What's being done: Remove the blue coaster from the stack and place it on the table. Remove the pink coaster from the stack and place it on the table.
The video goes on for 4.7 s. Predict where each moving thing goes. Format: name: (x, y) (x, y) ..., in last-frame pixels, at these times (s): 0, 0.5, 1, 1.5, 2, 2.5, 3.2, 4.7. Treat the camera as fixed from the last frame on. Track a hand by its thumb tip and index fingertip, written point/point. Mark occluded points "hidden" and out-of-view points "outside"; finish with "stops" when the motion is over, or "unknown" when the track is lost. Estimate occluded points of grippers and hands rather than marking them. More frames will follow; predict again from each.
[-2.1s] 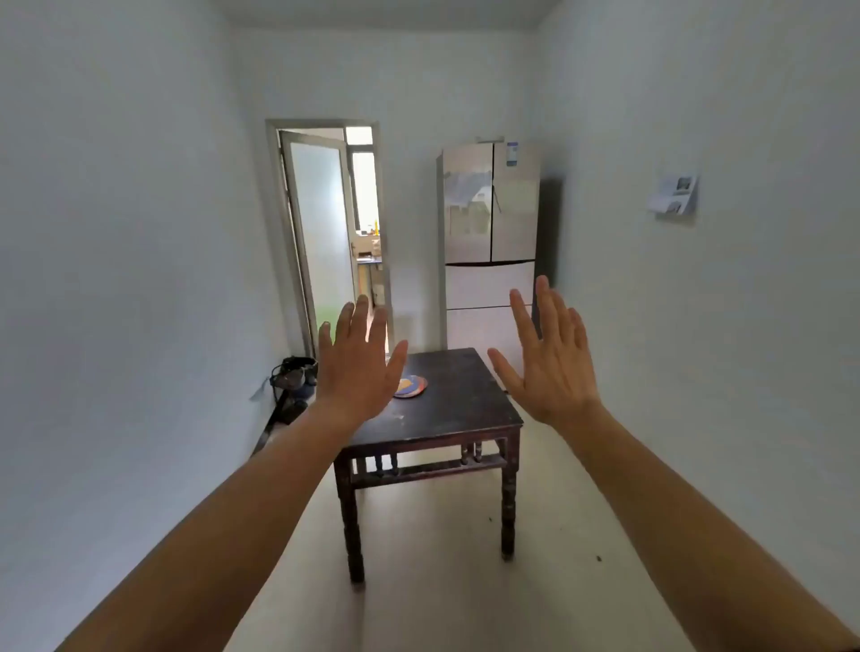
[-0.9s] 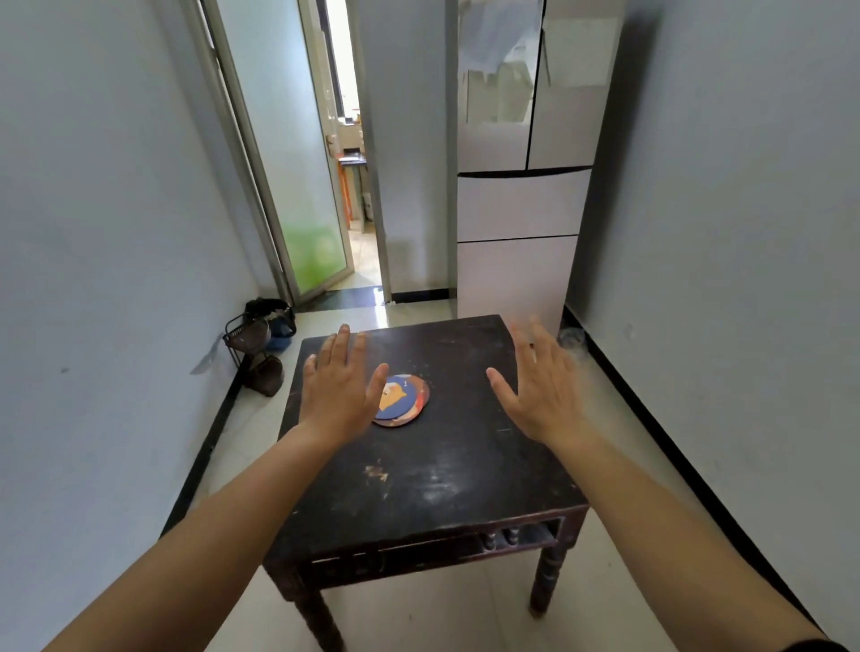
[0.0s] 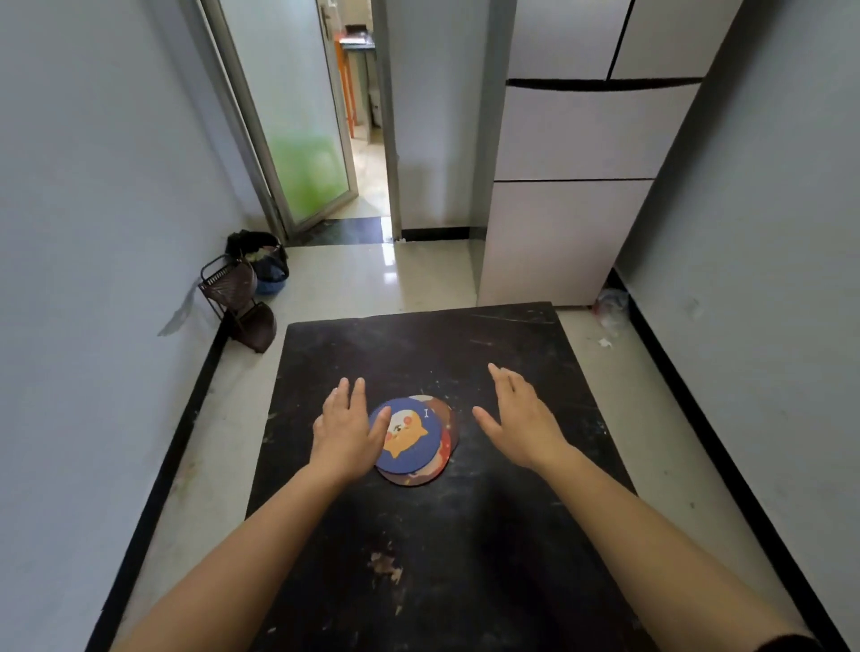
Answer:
blue coaster with dog face: (404, 434) (402, 434) (405, 435) (434, 511) (444, 589) stops
pink coaster with bear and balloon: (422, 457) (422, 457) (422, 457) (422, 457) (422, 457) (422, 457) (410, 445) (798, 439)
left hand: (387, 409)/(357, 378) (374, 435)/(350, 429) (366, 446)/(367, 439) (393, 513)/(391, 512) (400, 600)/(399, 592) (403, 592)/(397, 591) (384, 461)/(364, 456) (746, 446)/(747, 432)
right hand: (473, 408)/(493, 365) (438, 440)/(448, 424) (438, 429)/(438, 427) (474, 506)/(474, 496) (489, 587)/(492, 581) (489, 589)/(498, 579) (436, 449)/(454, 441) outside/(859, 430)

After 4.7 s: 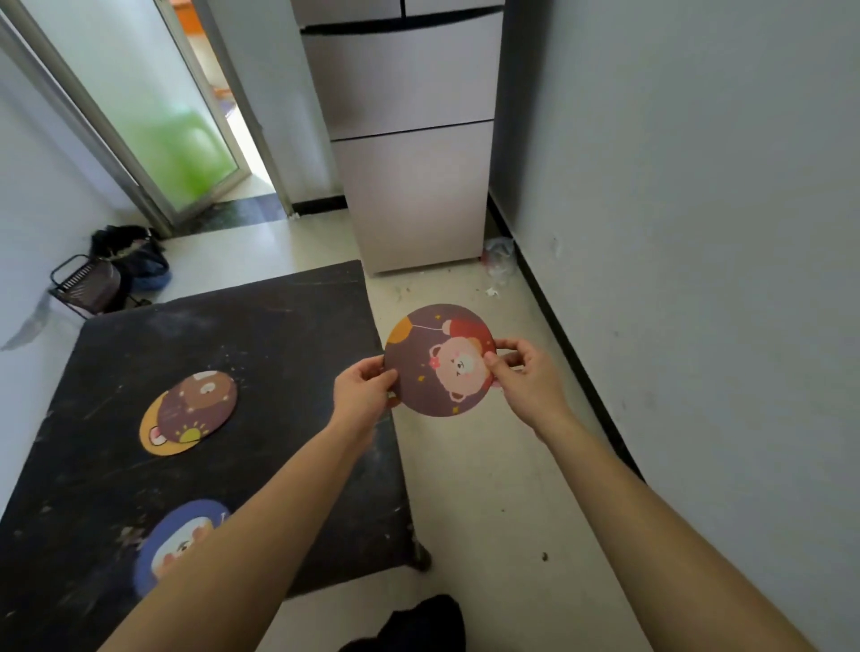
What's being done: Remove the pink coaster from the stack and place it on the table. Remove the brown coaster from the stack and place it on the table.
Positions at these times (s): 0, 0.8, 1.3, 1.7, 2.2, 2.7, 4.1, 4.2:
pink coaster with bear and balloon: (439, 360) (389, 253) (320, 319) (335, 357) (340, 377) (343, 375) (320, 362) (320, 362)
left hand: (392, 374)/(395, 361) (365, 277)/(357, 269) (318, 351)/(310, 352) (343, 388)/(336, 391) (356, 398)/(342, 410) (359, 401)/(347, 404) (206, 167)/(178, 180) (196, 169)/(167, 183)
right hand: (487, 351)/(488, 344) (417, 229)/(420, 231) (331, 293)/(326, 289) (338, 331)/(329, 330) (359, 339)/(340, 350) (366, 339)/(342, 351) (221, 139)/(202, 136) (208, 139)/(189, 136)

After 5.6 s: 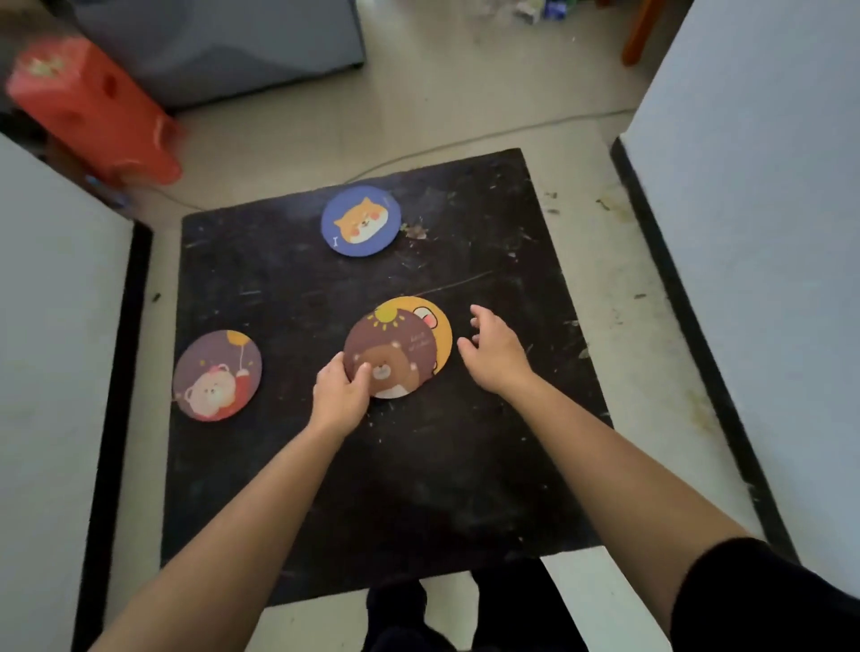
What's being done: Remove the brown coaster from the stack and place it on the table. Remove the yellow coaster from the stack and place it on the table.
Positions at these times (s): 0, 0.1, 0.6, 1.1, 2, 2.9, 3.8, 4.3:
brown coaster with bear and sun: (390, 352) (390, 353) (399, 361) (393, 376) (391, 514) stops
left hand: (366, 365)/(350, 360) (369, 369)/(356, 364) (381, 378)/(350, 376) (369, 408)/(350, 397) (339, 536)/(338, 524) (449, 428)/(429, 387) (573, 335)/(516, 329) (467, 325)/(434, 342)
right hand: (461, 339)/(474, 305) (452, 337)/(458, 308) (425, 371)/(437, 346) (431, 393)/(447, 380) (439, 516)/(440, 505) (591, 430)/(625, 385) (730, 273)/(724, 216) (512, 234)/(492, 200)

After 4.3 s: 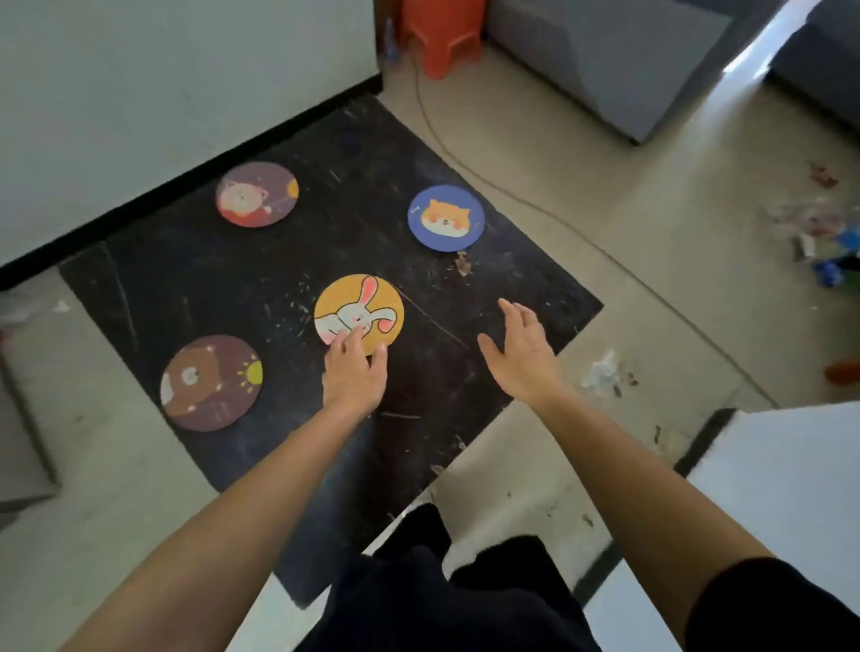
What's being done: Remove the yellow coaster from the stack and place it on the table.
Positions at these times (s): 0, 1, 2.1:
yellow coaster with rabbit: (359, 315) (394, 347) (433, 401)
left hand: (380, 343)/(357, 328) (366, 367)/(365, 364) (399, 427)/(402, 425)
right hand: (482, 333)/(505, 300) (426, 322)/(424, 317) (466, 371)/(465, 364)

